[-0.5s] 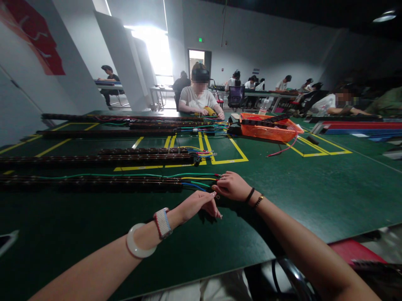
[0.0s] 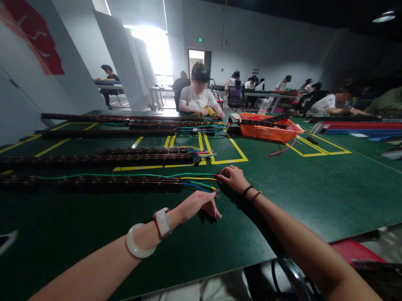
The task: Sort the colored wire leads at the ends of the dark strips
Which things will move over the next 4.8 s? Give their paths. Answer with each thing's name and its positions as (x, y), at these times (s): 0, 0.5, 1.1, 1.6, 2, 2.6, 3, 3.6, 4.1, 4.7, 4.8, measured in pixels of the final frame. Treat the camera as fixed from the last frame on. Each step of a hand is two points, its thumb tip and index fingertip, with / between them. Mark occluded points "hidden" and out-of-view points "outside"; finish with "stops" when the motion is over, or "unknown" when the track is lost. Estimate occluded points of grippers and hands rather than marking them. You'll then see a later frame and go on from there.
left hand: (216, 192)/(217, 214) (217, 192)/(216, 214) (217, 193)/(217, 214) (217, 193)/(217, 214) (217, 192)/(221, 212) (209, 183)/(218, 190) (201, 179)/(210, 179) stops
right hand: (218, 176)/(222, 176) (210, 185)/(219, 185) (203, 190)/(208, 188) (205, 191)/(208, 191) (205, 187)/(206, 186) (207, 183)/(209, 186) (207, 189)/(203, 188) (208, 179)/(210, 190) (204, 187)/(201, 189) (208, 190)/(205, 188) (207, 190)/(205, 188)

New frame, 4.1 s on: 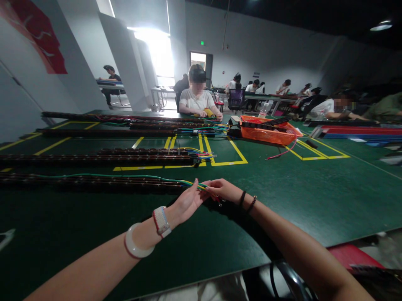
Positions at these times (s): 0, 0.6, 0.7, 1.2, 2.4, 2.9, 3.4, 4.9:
right hand: (204, 188)/(201, 190) (208, 191)/(205, 190) (207, 191)/(205, 190) (205, 190)/(207, 189) (220, 191)/(222, 196) (217, 208)/(219, 216) (222, 216)/(209, 220) (219, 176)/(223, 183)

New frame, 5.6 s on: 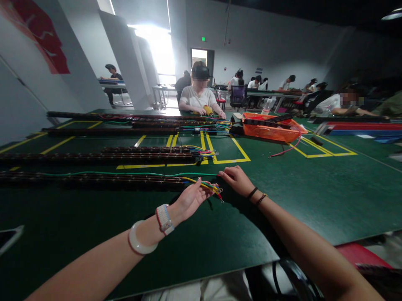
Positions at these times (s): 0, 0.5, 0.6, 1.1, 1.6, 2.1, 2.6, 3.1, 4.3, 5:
right hand: (219, 175)/(226, 181) (216, 207)/(224, 199) (215, 201)/(223, 199) (217, 189)/(224, 192) (214, 192)/(221, 194) (220, 174)/(228, 181) (215, 179)/(223, 184) (217, 177)/(227, 182) (215, 181)/(223, 187) (213, 187)/(222, 192)

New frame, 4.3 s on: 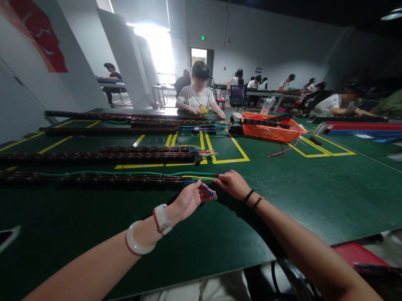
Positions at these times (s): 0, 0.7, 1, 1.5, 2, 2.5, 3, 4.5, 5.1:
long dark strip bundle with colored wire leads: (104, 181) (103, 181) (103, 181) (104, 181) (104, 182) (105, 181) (105, 182) (105, 181) (85, 180)
left hand: (202, 182)/(208, 187) (203, 181)/(209, 187) (202, 181)/(209, 186) (203, 181)/(208, 186) (203, 180)/(212, 184) (219, 196)/(223, 218) (219, 200)/(220, 223) (220, 200)/(215, 224) (218, 196)/(217, 213)
right hand: (214, 181)/(222, 187) (212, 187)/(221, 192) (213, 184)/(221, 187) (210, 195)/(218, 193) (213, 192)/(221, 194) (215, 192)/(221, 191) (214, 196)/(218, 197) (206, 192)/(207, 174) (200, 180)/(203, 174)

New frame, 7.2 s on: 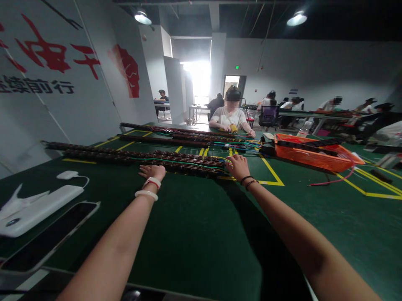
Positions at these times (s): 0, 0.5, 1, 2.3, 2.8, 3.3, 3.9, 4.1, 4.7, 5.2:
long dark strip bundle with colored wire leads: (148, 163) (147, 162) (139, 163) stops
short dark strip bundle with colored wire leads: (191, 156) (189, 154) (187, 152) (179, 162) (173, 193) (175, 197) (174, 194) stops
left hand: (160, 169)/(145, 166) (159, 167)/(145, 166) (160, 167)/(147, 165) (190, 164)/(196, 162) (181, 206)/(186, 197) (238, 247)/(252, 256) (259, 234)/(272, 248) (248, 222)/(259, 228) (230, 202)/(233, 205) (230, 200)/(238, 205)

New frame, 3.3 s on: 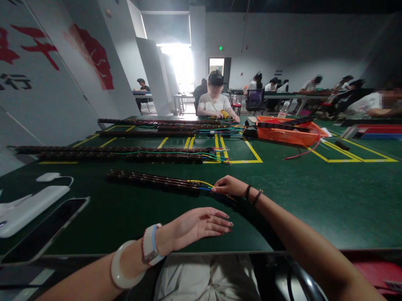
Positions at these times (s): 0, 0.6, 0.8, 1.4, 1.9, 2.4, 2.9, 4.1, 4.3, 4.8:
left hand: (216, 213)/(229, 219) (236, 203)/(247, 211) (228, 195)/(237, 199) (214, 182)/(216, 184) (213, 180)/(220, 183) (212, 179)/(221, 185) (213, 181)/(219, 183) (216, 183)/(222, 183) stops
right hand: (212, 191)/(214, 193) (211, 191)/(213, 192) (213, 188)/(215, 190) (215, 188)/(214, 188) (215, 191)/(213, 186) (215, 189)/(216, 190) (216, 188)/(218, 189) (222, 176)/(222, 176) (222, 173)/(223, 173) (222, 180)/(227, 183)

